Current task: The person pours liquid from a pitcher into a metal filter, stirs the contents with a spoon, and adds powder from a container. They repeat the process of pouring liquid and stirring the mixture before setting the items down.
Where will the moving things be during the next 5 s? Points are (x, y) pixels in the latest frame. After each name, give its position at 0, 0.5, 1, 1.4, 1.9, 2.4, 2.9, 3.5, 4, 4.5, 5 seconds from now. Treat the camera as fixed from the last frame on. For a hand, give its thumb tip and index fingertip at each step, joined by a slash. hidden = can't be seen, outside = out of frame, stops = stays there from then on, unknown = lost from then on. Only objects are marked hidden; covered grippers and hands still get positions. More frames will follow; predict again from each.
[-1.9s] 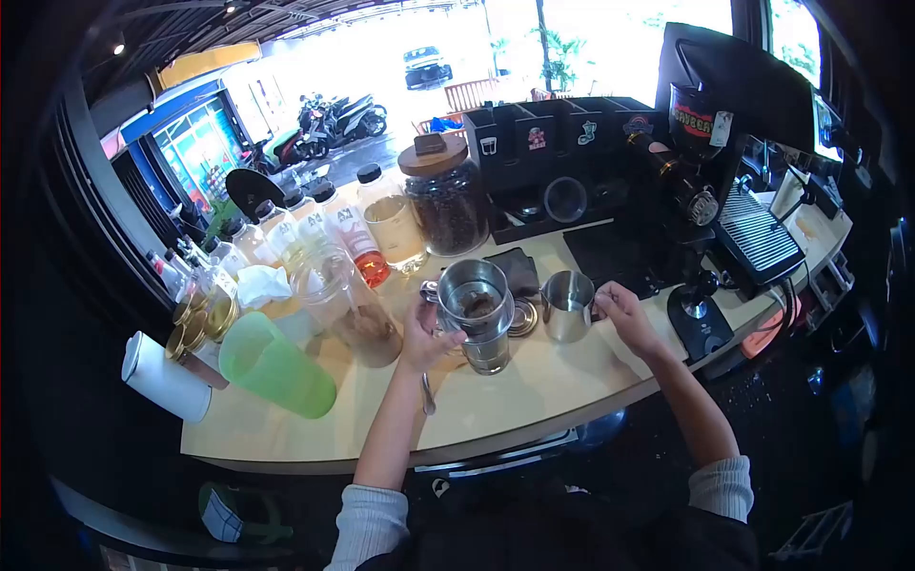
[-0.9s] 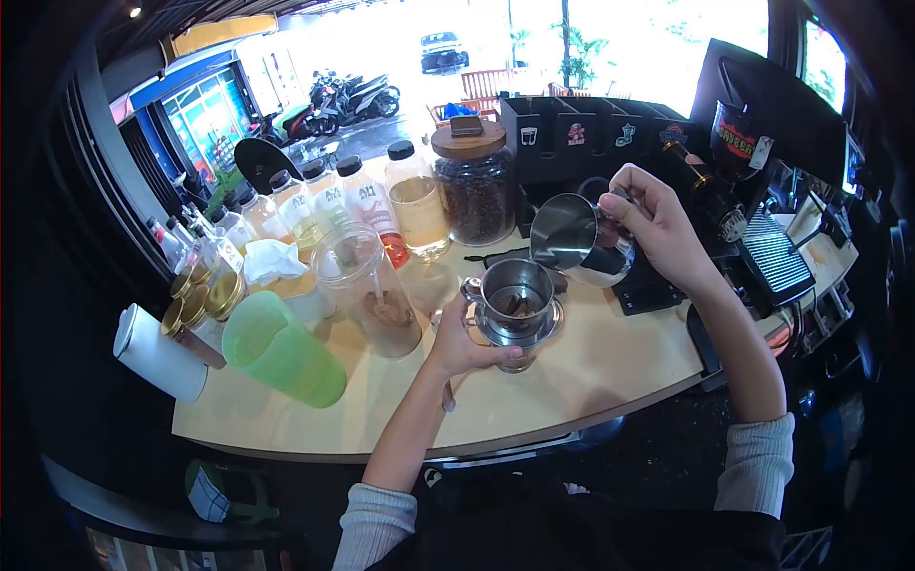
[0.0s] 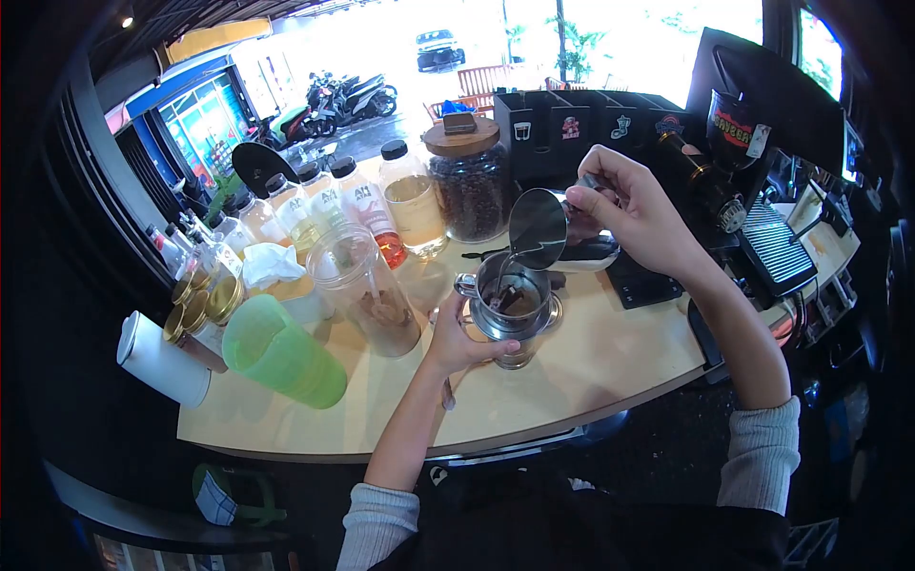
small steel pitcher with handle: (563, 231) (572, 228) (566, 224) (573, 226) (550, 235) (550, 225) (570, 231) (602, 267) (588, 299) (591, 302) (622, 334)
long metal spoon: (448, 390) (448, 390) (448, 390) (448, 390) (448, 390) (448, 390) (448, 390) (448, 390) (448, 390) (449, 363) (461, 376)
left hand: (515, 348)/(489, 275) (515, 349)/(489, 274) (515, 348)/(488, 275) (515, 349)/(489, 274) (516, 349)/(490, 276) (515, 348)/(489, 273) (515, 349)/(489, 274) (516, 350)/(491, 280) (436, 300)/(433, 294) (452, 348)/(439, 347) (437, 310)/(430, 321)
right hand: (570, 194)/(587, 197) (580, 189)/(598, 194) (570, 188)/(592, 190) (581, 185)/(601, 192) (562, 193)/(585, 198) (559, 188)/(583, 192) (585, 191)/(608, 201) (625, 225)/(635, 238) (614, 269)/(620, 280) (621, 278)/(620, 287) (530, 394)/(507, 362)

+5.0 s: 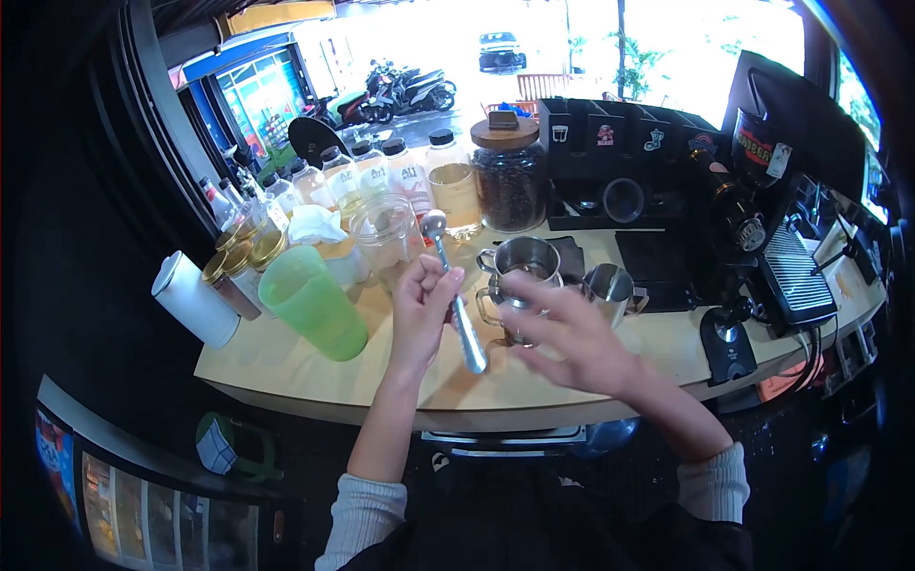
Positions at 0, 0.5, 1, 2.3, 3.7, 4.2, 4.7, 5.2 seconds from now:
metal coffee drip filter: (526, 271) (526, 271) (525, 269) (526, 255) (524, 260) (525, 263) (520, 254) (527, 248)
long metal spoon: (453, 293) (562, 211) (525, 233) (562, 244) (572, 233) (567, 225) (562, 202) (550, 243)
left hand: (455, 268)/(447, 278) (510, 276)/(476, 226) (531, 305)/(514, 238) (519, 290)/(522, 216) (512, 291)/(525, 221) (513, 295)/(526, 225) (524, 292)/(515, 220) (532, 281)/(513, 213)
right hand: (524, 355)/(504, 314) (584, 249)/(587, 233) (568, 299)/(563, 276) (589, 308)/(587, 291) (618, 239)/(607, 240) (608, 212)/(590, 226) (604, 226)/(592, 223) (565, 325)/(556, 294)

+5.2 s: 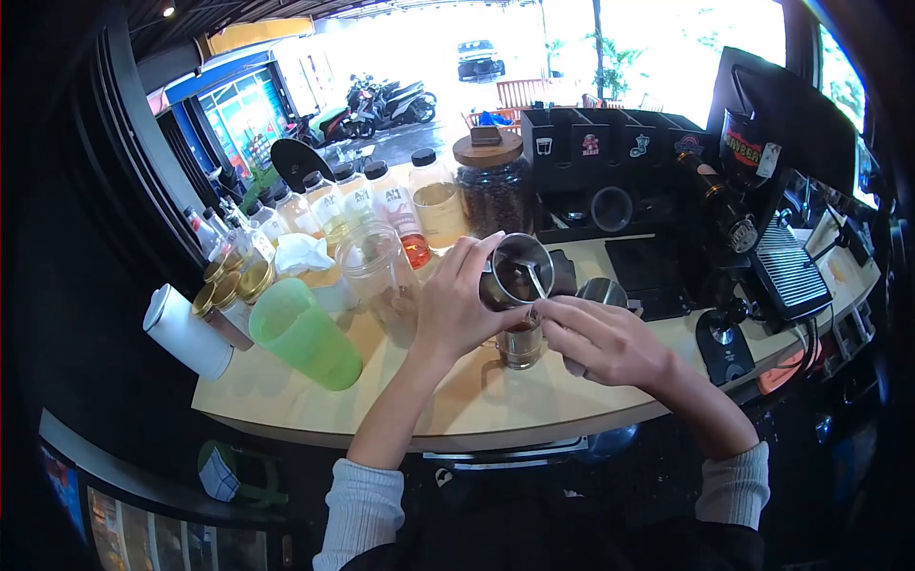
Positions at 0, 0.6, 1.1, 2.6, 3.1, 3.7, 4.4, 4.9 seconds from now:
long metal spoon: (545, 300) (545, 305) (549, 304) (545, 294) (556, 319) (562, 294) (567, 285) (568, 266)
left hand: (525, 306)/(502, 238) (524, 310)/(506, 243) (524, 312)/(504, 245) (525, 319)/(499, 245) (518, 317)/(500, 243) (516, 315)/(502, 245) (520, 323)/(510, 250) (514, 324)/(511, 253)
right hand: (560, 351)/(550, 322) (556, 361)/(552, 336) (559, 354)/(553, 330) (562, 352)/(555, 329) (565, 355)/(556, 331) (578, 307)/(572, 305) (576, 289)/(558, 286) (593, 228)/(578, 257)

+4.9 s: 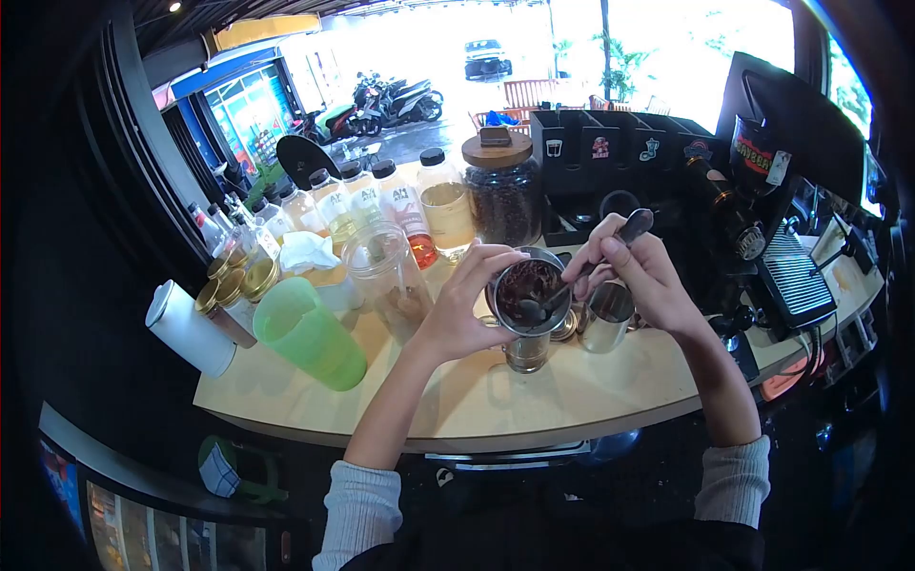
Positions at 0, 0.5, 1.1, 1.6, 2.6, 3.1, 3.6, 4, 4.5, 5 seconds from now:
small steel pitcher with handle: (606, 315) (606, 315) (606, 315) (606, 315) (606, 315) (608, 317) (609, 317) (609, 319) (609, 315) (604, 258)
long metal spoon: (580, 273) (587, 268) (586, 270) (587, 285) (567, 278) (552, 295) (491, 236) (486, 238) (475, 242) (470, 241)
left hand: (523, 329)/(522, 258) (522, 329)/(525, 259) (524, 325)/(519, 255) (524, 322)/(512, 251) (532, 331)/(509, 244) (530, 300)/(531, 277) (502, 240)/(501, 236) (498, 241)/(496, 234) (490, 246)/(487, 237) (488, 244)/(493, 237)
right hand: (607, 235)/(590, 264) (598, 233)/(581, 267) (590, 255)/(588, 262) (589, 284)/(586, 286) (563, 282)/(557, 274) (538, 301)/(531, 284) (641, 295)/(631, 281) (640, 318)/(639, 322) (645, 295)/(645, 312) (642, 231)/(648, 245)

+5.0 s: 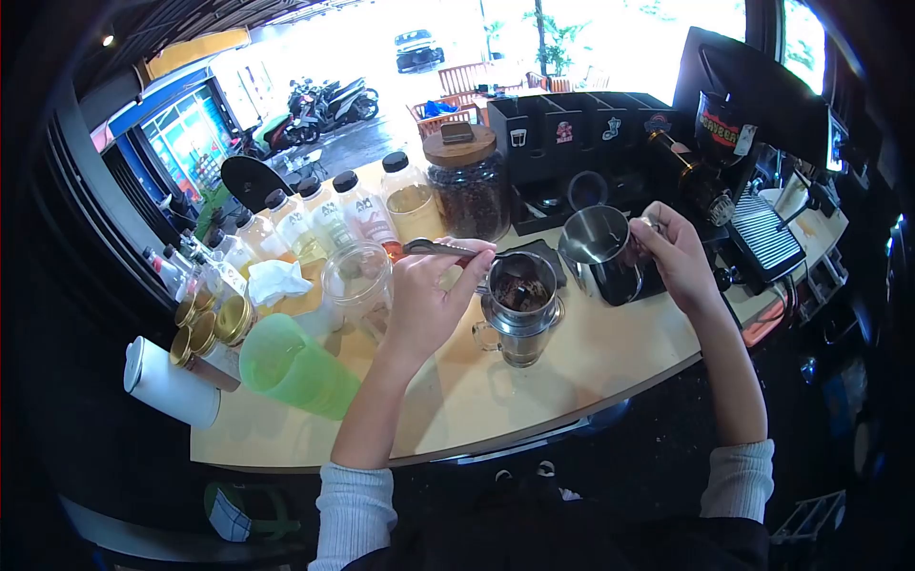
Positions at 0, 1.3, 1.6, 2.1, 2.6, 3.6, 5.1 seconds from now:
small steel pitcher with handle: (603, 254) (582, 228) (571, 227) (571, 226) (585, 230) (596, 226) hidden
long metal spoon: (466, 254) (473, 257) (469, 263) (473, 266) (483, 269) (491, 271) (580, 275)
left hand: (486, 255)/(488, 246) (489, 254)/(483, 251) (486, 264)/(483, 257) (485, 269)/(481, 259) (492, 273)/(492, 254) (500, 277)/(499, 256) (550, 288)/(545, 268)
right hand: (632, 221)/(638, 233) (573, 208)/(598, 205) (559, 206)/(582, 203) (559, 202)/(580, 200) (574, 203)/(597, 203) (591, 203)/(615, 203) (574, 292)/(557, 240)

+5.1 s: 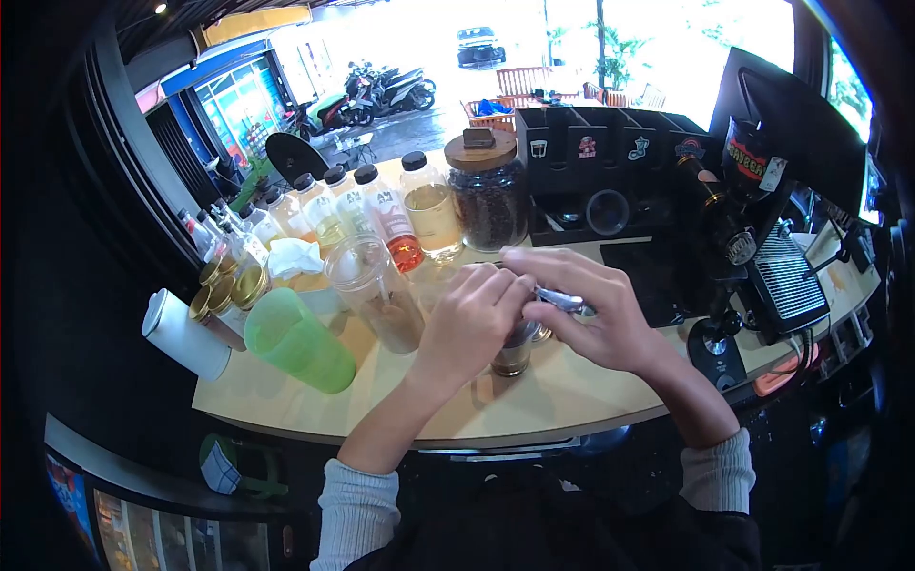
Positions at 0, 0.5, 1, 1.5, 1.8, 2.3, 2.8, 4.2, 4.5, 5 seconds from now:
metal coffee drip filter: (522, 320) (502, 298) (502, 293) (498, 289) (497, 292) (495, 290) (498, 287) (502, 294) stops
long metal spoon: (546, 295) (536, 305) (543, 289) (548, 279) (549, 274) (554, 281) (538, 305) (544, 276) stops
left hand: (522, 304)/(518, 283) (519, 332)/(486, 267) (498, 327)/(486, 256) (495, 326)/(492, 255) (492, 330)/(491, 258) (491, 327)/(489, 256) (496, 324)/(492, 250) (493, 331)/(500, 259) stops
right hand: (530, 311)/(513, 258) (547, 327)/(532, 310) (576, 300)/(566, 293) (582, 247)/(565, 263) (580, 234)/(565, 250) (582, 253)/(561, 272) (565, 308)/(549, 303) (562, 238)/(551, 254) (562, 232)/(551, 249) (554, 239)/(547, 256)

